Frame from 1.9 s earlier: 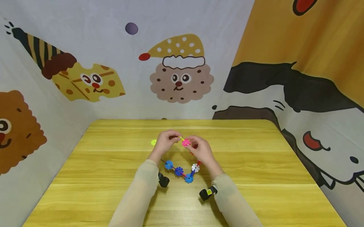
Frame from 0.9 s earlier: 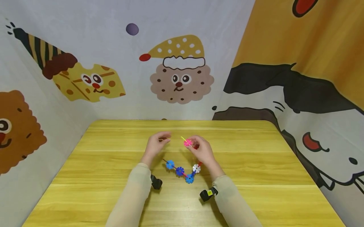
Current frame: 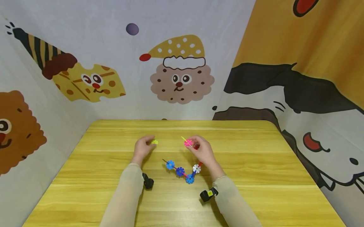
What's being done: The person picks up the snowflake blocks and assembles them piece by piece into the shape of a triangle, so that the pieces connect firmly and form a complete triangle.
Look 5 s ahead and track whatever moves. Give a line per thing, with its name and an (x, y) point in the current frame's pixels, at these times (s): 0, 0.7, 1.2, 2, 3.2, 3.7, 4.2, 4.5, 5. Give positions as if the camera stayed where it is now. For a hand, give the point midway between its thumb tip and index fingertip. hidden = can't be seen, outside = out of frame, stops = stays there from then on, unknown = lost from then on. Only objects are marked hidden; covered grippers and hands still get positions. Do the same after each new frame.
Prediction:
yellow snowflake block: (155, 143) (156, 143) (157, 144) (156, 145) (178, 134) (181, 134) (182, 134) stops
left hand: (155, 141) (156, 143) (158, 144) (158, 145) (179, 135) (182, 133) stops

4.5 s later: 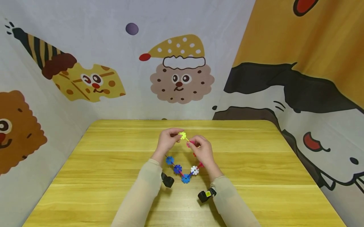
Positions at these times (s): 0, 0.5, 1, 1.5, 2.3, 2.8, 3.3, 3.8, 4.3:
yellow snowflake block: (183, 136) (183, 136) (188, 133) (190, 133) (190, 133) (186, 135) (189, 138) stops
left hand: (183, 133) (184, 133) (175, 137) (169, 145) (172, 151) (173, 147) (179, 144) (185, 144) (188, 144)

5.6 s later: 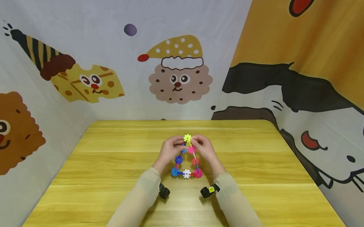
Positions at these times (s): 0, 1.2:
right hand: (192, 141) (195, 157)

